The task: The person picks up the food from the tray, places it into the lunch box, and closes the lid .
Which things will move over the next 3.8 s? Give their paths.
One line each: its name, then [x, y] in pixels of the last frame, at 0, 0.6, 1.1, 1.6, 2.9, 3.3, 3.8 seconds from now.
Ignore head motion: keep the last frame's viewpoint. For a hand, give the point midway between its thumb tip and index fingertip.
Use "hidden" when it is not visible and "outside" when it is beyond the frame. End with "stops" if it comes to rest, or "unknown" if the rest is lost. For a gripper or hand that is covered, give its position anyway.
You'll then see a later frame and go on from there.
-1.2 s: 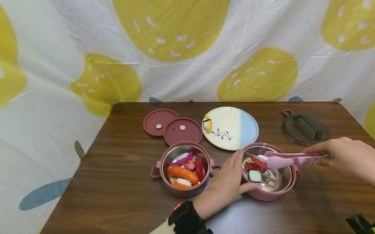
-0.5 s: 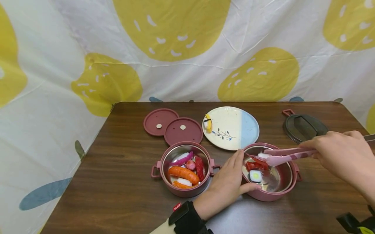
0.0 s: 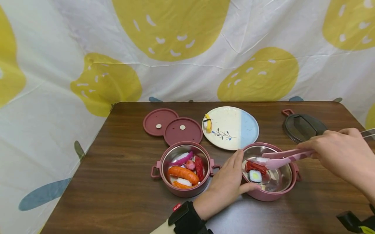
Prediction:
pink-tipped metal tongs: [306, 153] [303, 151] [302, 152] [302, 152] [299, 141] [284, 129] [258, 122]
right hand: [292, 152] [289, 151] [289, 152] [289, 152] [287, 139] [273, 129] [251, 121]

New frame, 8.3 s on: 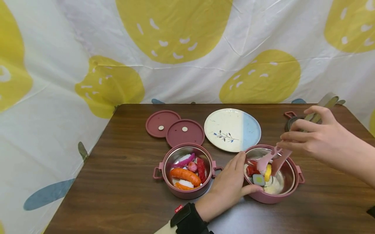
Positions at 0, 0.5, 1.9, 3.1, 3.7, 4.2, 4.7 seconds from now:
pink-tipped metal tongs: [285, 148] [289, 159] [289, 138] [287, 149] stops
yellow egg nigiri sushi: [268, 172] [272, 179] stops
left hand: [246, 164] [246, 165] [246, 165] [246, 164] [246, 165] [242, 160] [173, 125]
right hand: [281, 137] [282, 145] [280, 138] [273, 140] [263, 167] stops

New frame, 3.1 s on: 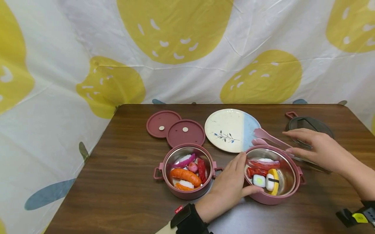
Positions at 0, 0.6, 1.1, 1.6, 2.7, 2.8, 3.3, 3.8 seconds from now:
round maroon inner lid: [186, 134] [186, 134] [186, 134] [186, 134] [183, 134] [182, 134] [171, 125] [193, 124]
left hand: [247, 165] [247, 165] [242, 160] [173, 125] [167, 142] [167, 142] [158, 134] [173, 135]
right hand: [274, 141] [264, 167] stops

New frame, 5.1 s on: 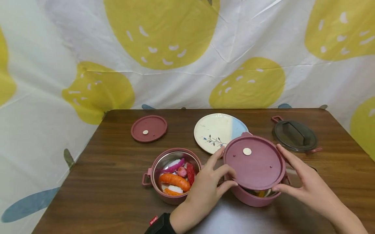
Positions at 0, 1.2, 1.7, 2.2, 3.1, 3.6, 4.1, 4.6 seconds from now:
round maroon inner lid: [254, 162] [254, 170] [254, 171] [254, 171] stops
left hand: [230, 176] [245, 162] [246, 164] [247, 165] [155, 133] [140, 137] [144, 142] [145, 144]
right hand: [264, 164] [245, 157] [241, 158] stops

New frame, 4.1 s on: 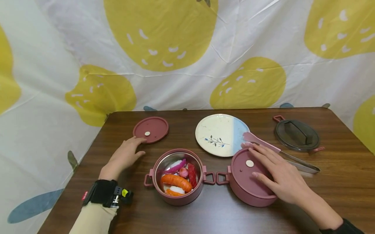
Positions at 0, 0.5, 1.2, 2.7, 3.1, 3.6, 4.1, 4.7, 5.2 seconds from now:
round maroon inner lid: [151, 130] [147, 134] [145, 140] [179, 172] [180, 171] [180, 172] [180, 172] [181, 172] [178, 174]
left hand: [146, 143] [147, 145] [145, 149] [177, 165] [177, 159] [178, 157] [180, 158] [179, 158] [198, 157]

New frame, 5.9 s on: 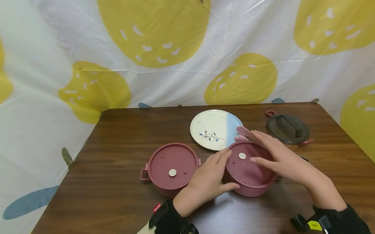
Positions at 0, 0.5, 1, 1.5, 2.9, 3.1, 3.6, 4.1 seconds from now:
round maroon inner lid: [251, 164] [251, 164] [251, 165] [253, 157] [170, 153] stops
pink steel-lined lunch box bowl: [251, 172] [251, 171] [251, 171] [253, 164] [170, 160] stops
left hand: [229, 163] [226, 163] [227, 163] [226, 157] [152, 157] [151, 158] [146, 160] [149, 161]
right hand: [242, 144] [257, 160] [258, 162] [262, 156] [183, 148] [187, 148] [196, 158] [196, 160]

